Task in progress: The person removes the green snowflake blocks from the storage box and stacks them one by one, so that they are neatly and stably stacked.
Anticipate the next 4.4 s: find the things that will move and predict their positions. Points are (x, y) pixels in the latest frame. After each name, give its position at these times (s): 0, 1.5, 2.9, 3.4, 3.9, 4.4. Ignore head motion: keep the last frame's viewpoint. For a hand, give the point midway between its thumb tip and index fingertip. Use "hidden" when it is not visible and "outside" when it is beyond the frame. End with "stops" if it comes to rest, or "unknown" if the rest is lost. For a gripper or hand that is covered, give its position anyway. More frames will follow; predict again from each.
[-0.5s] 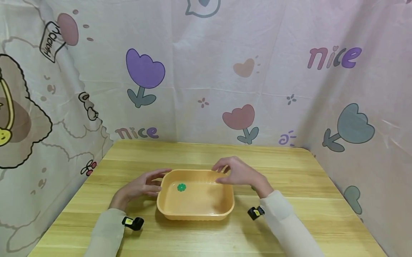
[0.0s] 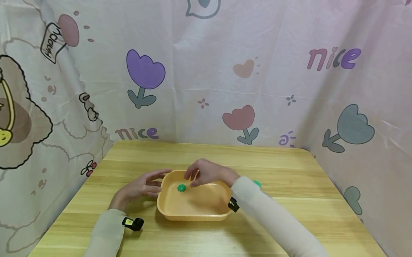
green snowflake block: (182, 188) (184, 190) (185, 184) (201, 173) (224, 169) (245, 174)
right hand: (183, 185) (178, 197) (179, 189) (196, 177) (219, 173) (240, 177)

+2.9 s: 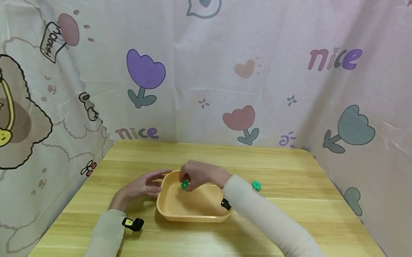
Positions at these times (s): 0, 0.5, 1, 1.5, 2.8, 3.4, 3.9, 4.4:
green snowflake block: (185, 184) (202, 173) (225, 169) (245, 175) (257, 182) stops
right hand: (179, 190) (196, 178) (220, 174) (240, 178) (254, 185) stops

